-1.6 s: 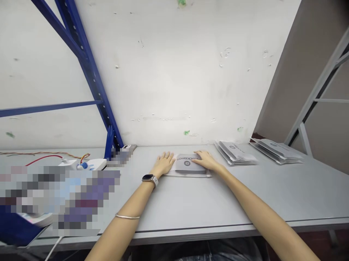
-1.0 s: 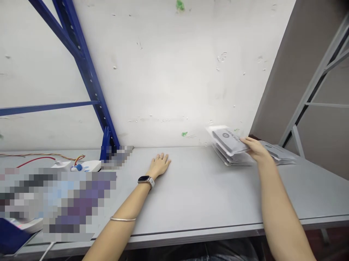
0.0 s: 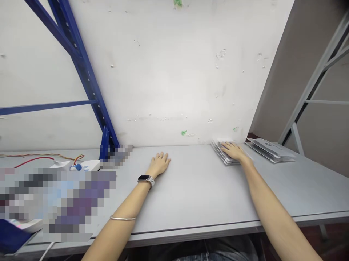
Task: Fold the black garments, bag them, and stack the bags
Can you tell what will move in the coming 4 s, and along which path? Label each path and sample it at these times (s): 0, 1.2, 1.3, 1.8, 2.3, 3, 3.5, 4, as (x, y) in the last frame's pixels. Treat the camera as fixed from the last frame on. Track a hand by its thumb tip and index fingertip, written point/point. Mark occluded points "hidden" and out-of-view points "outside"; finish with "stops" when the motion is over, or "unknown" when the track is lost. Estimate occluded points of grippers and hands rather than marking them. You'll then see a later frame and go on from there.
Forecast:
frosted plastic bag with logo: (229, 150) (232, 150) (232, 150) (231, 150) (213, 152) (185, 156) (184, 156) (177, 154)
right hand: (222, 148)/(221, 143) (188, 164)/(186, 157) (188, 164)/(186, 157) (218, 148)/(224, 143) unknown

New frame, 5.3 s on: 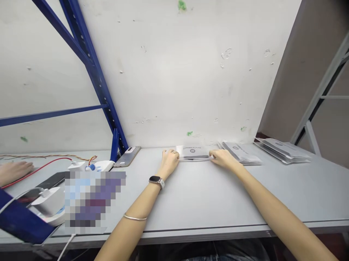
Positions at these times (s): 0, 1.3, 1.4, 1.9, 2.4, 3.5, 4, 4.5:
frosted plastic bag with logo: (194, 152) (188, 157) (189, 157) (189, 156) (157, 159) (145, 160) stops
black garment: hidden (200, 162) (203, 164) (217, 175) (215, 169) (210, 162) (201, 168) (186, 173)
left hand: (178, 159)/(180, 161) (189, 159)/(191, 153) (190, 160)/(191, 153) (187, 165)/(186, 158) (167, 160)/(162, 164) (172, 155)/(168, 149) (173, 152)/(171, 152) (164, 145)/(167, 155)
right hand: (214, 158)/(211, 159) (196, 171)/(192, 162) (199, 170)/(194, 163) (207, 166)/(213, 171) (213, 163)/(216, 160) (212, 157)/(216, 158) (205, 150)/(208, 153) (201, 147)/(193, 139)

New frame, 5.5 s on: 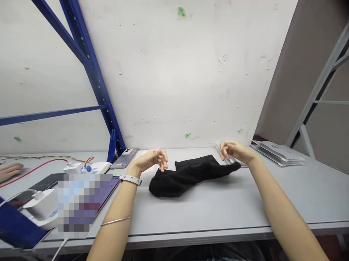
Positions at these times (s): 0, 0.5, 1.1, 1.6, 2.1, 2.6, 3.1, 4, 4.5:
frosted plastic bag with logo: (236, 156) (236, 156) (236, 156) (237, 154) (191, 155) (189, 158) (188, 153) stops
black garment: hidden (195, 175) (193, 164) (191, 168) stops
left hand: (164, 150)/(166, 161) (175, 168)/(171, 171) (173, 167)/(175, 163) (174, 166)/(175, 162) (176, 160)/(174, 143) (176, 166)/(176, 159) (184, 161)/(186, 152) (174, 156)/(174, 158) (172, 158)/(171, 159)
right hand: (223, 144)/(222, 151) (208, 165)/(206, 165) (205, 164)/(204, 157) (226, 154)/(228, 152) (196, 160)/(194, 154) (206, 168)/(209, 168) (198, 157)/(198, 159) (205, 157)/(205, 161) (212, 160)/(212, 162)

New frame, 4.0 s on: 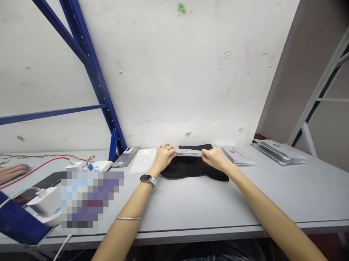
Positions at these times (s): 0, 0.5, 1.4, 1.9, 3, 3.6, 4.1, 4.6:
frosted plastic bag with logo: (188, 152) (189, 153) (190, 155) (190, 154) (187, 153) (146, 155) (142, 158) (143, 159)
black garment: hidden hidden hidden (192, 158) (203, 157) (207, 152) (207, 154) (201, 155)
left hand: (175, 154)/(175, 156) (173, 156)/(172, 158) (172, 158)/(172, 160) (178, 156)/(181, 159) (173, 152)/(174, 154) (135, 150)/(136, 152) (128, 156)/(129, 156) (159, 146)/(160, 147)
right hand: (206, 155)/(206, 160) (213, 159)/(213, 161) (210, 163)/(211, 164) (200, 161)/(196, 155) (204, 152)/(205, 152) (212, 148)/(212, 146) (212, 147)/(209, 145) unknown

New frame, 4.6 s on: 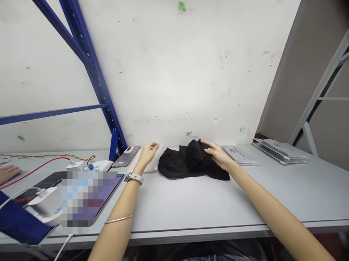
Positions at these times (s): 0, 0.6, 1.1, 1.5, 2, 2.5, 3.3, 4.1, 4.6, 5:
frosted plastic bag with garment inside: (240, 155) (240, 155) (240, 155) (240, 155) (240, 155) (240, 155) (236, 153) (194, 155) (190, 153) (181, 158)
black garment: (201, 155) (194, 156) (199, 154) (188, 156) (191, 152) (194, 127) (191, 160) stops
left hand: (159, 146)/(160, 147) (177, 160)/(177, 147) (191, 161)/(198, 159) (158, 146)/(165, 144) (164, 142)/(165, 144) (165, 129)/(165, 129) (174, 162)/(175, 160) (179, 160)/(182, 162) (185, 165)/(188, 167) (191, 169)/(192, 170)

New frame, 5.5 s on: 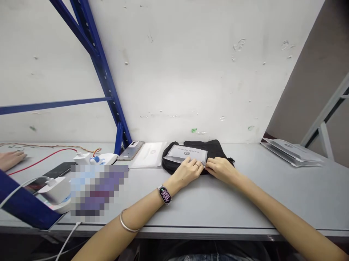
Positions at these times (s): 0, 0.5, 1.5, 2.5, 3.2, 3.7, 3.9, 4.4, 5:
frosted plastic bag with garment inside: (187, 154) (188, 155) (188, 155) (198, 158) (199, 159) (201, 158) (199, 160) (196, 158) (198, 157)
right hand: (206, 166)/(209, 171) (206, 169)/(209, 177) (208, 168)/(210, 174) (226, 169)/(228, 172) (192, 154)/(189, 154) unknown

